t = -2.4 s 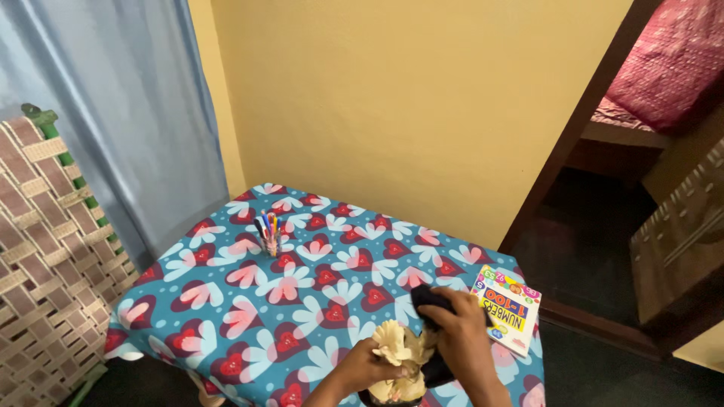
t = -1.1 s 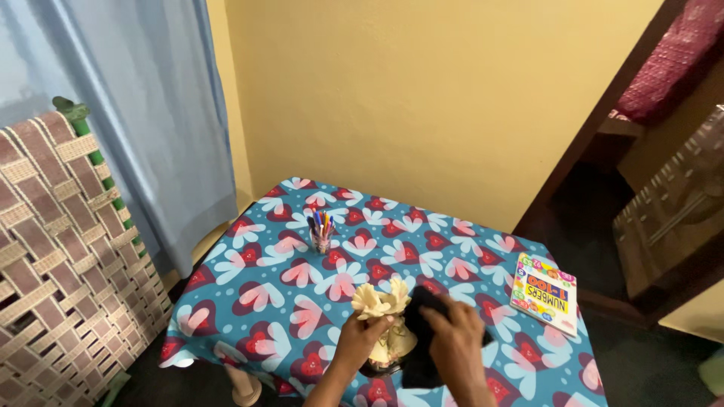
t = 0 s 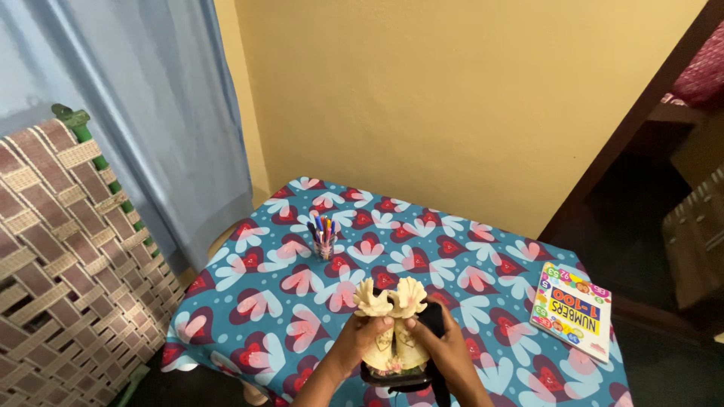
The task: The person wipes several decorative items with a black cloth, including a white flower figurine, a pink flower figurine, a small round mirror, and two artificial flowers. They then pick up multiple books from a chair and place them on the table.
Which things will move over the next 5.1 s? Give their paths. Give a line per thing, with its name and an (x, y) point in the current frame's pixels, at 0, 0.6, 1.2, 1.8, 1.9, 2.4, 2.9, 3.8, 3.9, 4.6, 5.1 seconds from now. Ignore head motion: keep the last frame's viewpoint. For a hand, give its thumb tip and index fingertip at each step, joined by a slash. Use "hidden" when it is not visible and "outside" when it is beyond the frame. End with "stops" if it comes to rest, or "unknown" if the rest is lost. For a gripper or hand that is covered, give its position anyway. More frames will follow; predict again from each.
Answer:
cream bird figurine: (393, 333) (396, 335) (404, 332) (376, 312) (373, 311) (368, 326) (371, 331) (372, 334) (369, 326) (355, 330) (330, 311)
black cloth: (432, 333) (433, 335) (440, 341) (414, 335) (409, 335) (405, 352) (415, 360) (424, 368) (425, 359) (414, 368) (478, 366)
left hand: (387, 320)/(396, 312) (394, 326)/(399, 314) (397, 314)/(409, 312) (400, 312)/(378, 285) (379, 306)/(374, 289) (356, 315)/(379, 305) (370, 336)/(379, 308) (357, 337)/(376, 305) (354, 327)/(371, 298) (333, 315)/(362, 313) (350, 311)/(323, 293)
right hand: (410, 323)/(417, 302) (419, 325)/(423, 303) (418, 325)/(423, 315) (395, 335)/(404, 296) (400, 333)/(399, 299) (403, 329)/(389, 305) (421, 336)/(410, 308) (436, 340)/(426, 305) (420, 355)/(413, 325) (448, 361)/(438, 333) (364, 367)/(380, 320)

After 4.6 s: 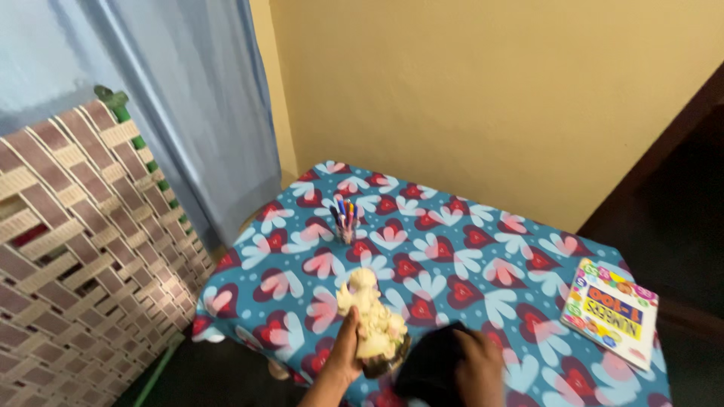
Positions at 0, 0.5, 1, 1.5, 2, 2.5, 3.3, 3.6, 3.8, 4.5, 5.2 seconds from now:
cream bird figurine: (373, 322) (350, 302) (359, 309) (376, 318) (379, 321) (369, 324) stops
black cloth: (432, 364) (500, 368) (500, 368) (500, 368) (500, 368) (500, 368) (500, 377) (580, 400) outside (502, 313) hidden
left hand: (352, 306)/(381, 306) (369, 303)/(342, 282) (346, 319)/(335, 279) (360, 328)/(355, 292) (362, 329)/(359, 295) (351, 333)/(338, 303) outside/(496, 367) outside/(576, 402) outside (483, 338)/(497, 310) outside
right hand: (468, 360)/(459, 331) (381, 359)/(399, 313) (353, 330)/(372, 314) (378, 340)/(391, 320) (375, 340)/(374, 333) (377, 352)/(399, 321) outside outside outside (517, 351)/(528, 322) outside

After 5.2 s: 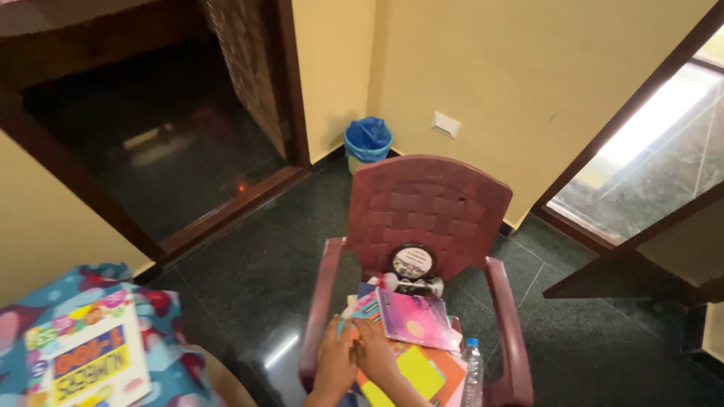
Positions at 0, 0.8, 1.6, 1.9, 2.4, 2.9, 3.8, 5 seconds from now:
pink flower ornament on silver stand: (411, 285) (416, 279) (411, 293) (412, 293) (414, 289) (406, 299) outside outside
left hand: (354, 342)/(348, 315) (395, 290)/(379, 274) (391, 288)/(382, 278) (396, 288)/(391, 279) (411, 279)/(408, 273) (416, 295)/(384, 267) outside outside
right hand: (356, 341)/(354, 317) (440, 278)/(449, 268) (432, 305)/(438, 299) (428, 306)/(432, 302) (435, 307)/(430, 313) (419, 318)/(414, 321) outside outside

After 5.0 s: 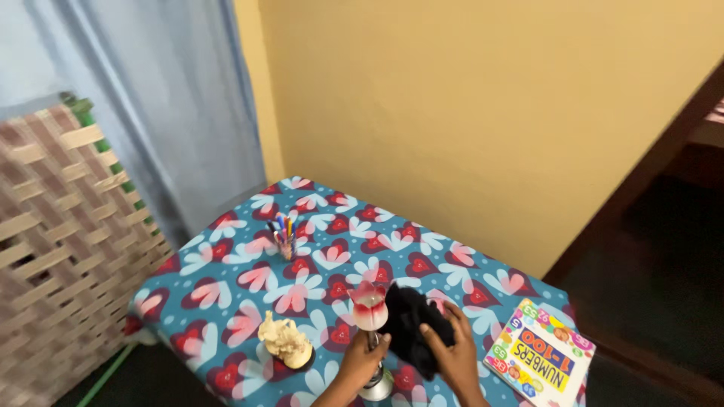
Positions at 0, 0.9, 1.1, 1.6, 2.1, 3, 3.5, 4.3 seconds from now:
black cloth: (415, 327) (382, 342) (388, 354) outside outside (401, 397) (403, 404) (406, 391)
pink flower ornament on silver stand: (372, 336) (355, 336) (350, 350) (391, 392) (425, 397) (358, 339) (292, 333) (177, 289)
left hand: (389, 340)/(380, 333) (369, 361)/(379, 357) (357, 375)/(370, 371) outside/(404, 402) (422, 404)/(447, 395) (376, 339)/(381, 336) (323, 332)/(330, 330) (225, 297)/(228, 290)
right hand: (423, 332)/(434, 317) (384, 319)/(400, 304) (394, 337)/(412, 323) (419, 405)/(423, 381) (460, 394)/(467, 371) (399, 385)/(405, 355) (392, 382)/(410, 355) (195, 334)/(196, 303)

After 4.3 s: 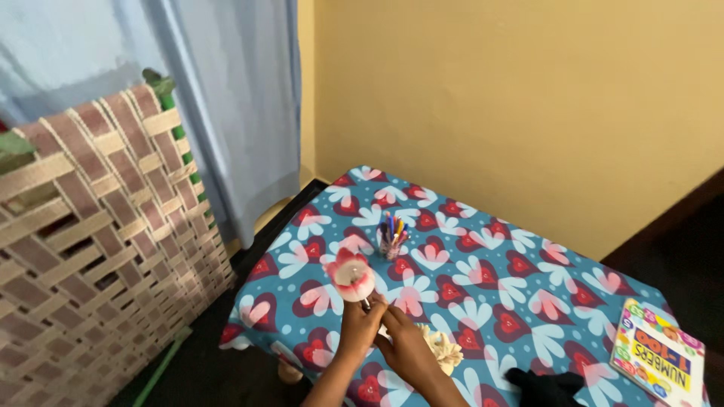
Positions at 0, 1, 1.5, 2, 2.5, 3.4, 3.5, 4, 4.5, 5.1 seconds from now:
pink flower ornament on silver stand: (360, 292) (366, 311) (368, 304) (361, 292) stops
left hand: (383, 298)/(378, 289) (371, 316)/(373, 302) (353, 333)/(339, 303) (364, 349)/(358, 328) (407, 387)/(389, 367) outside outside outside outside outside
right hand: (375, 339)/(373, 306) (363, 327)/(362, 312) (364, 322)/(374, 304) (358, 373)/(364, 340) (435, 389)/(434, 364) outside outside outside outside outside

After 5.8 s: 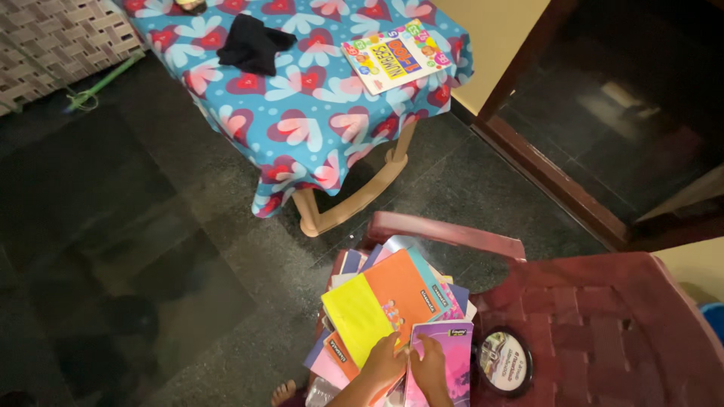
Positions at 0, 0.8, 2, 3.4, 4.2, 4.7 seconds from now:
black cloth: (255, 44) (255, 44) (255, 44) (255, 44) (242, 54) (191, 59)
black-framed oval mirror with picture: (503, 362) (523, 331) (514, 332) (19, 154) (80, 2) outside
left hand: (409, 347)/(400, 329) (502, 329)/(509, 302) (467, 292)/(465, 278) (101, 191)/(118, 178) (126, 61)/(136, 60) (150, 57)/(133, 36)
right hand: (410, 342)/(418, 324) (516, 350)/(547, 348) (541, 321)/(545, 309) (123, 215)/(142, 205) (212, 49)/(222, 5) (159, 26)/(166, 9)

